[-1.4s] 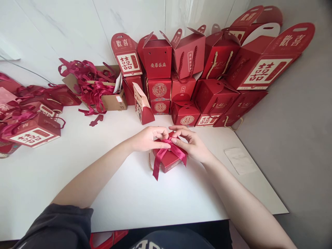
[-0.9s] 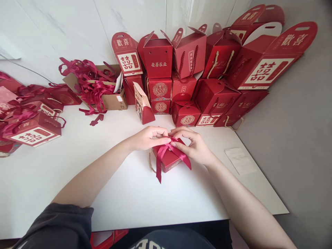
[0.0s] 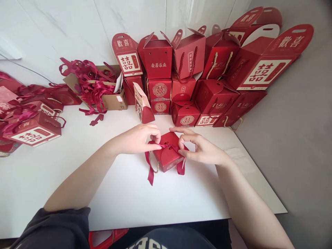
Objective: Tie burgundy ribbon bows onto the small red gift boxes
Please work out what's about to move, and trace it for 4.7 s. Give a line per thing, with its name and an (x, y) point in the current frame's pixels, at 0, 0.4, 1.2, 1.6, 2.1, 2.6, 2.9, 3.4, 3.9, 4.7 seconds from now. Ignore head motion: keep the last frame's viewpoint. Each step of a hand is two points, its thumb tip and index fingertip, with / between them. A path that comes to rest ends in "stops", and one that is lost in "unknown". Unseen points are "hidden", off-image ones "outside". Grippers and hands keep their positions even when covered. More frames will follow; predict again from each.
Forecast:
left hand: (162, 147)/(156, 147) (159, 143)/(141, 151) (161, 152)/(151, 153) (157, 140)/(149, 145) (161, 147)/(149, 151) (164, 142)/(155, 148) (159, 142)/(153, 146) (158, 143)/(153, 149) (156, 152)/(156, 152) (165, 145)/(168, 140)
right hand: (181, 151)/(185, 153) (185, 138)/(193, 146) (185, 139)/(189, 147) (196, 149)/(202, 156) (182, 142)/(184, 152) (179, 140)/(184, 149) (181, 142)/(187, 152) (182, 141)/(189, 151) (181, 141)/(183, 152) (182, 148)/(184, 153)

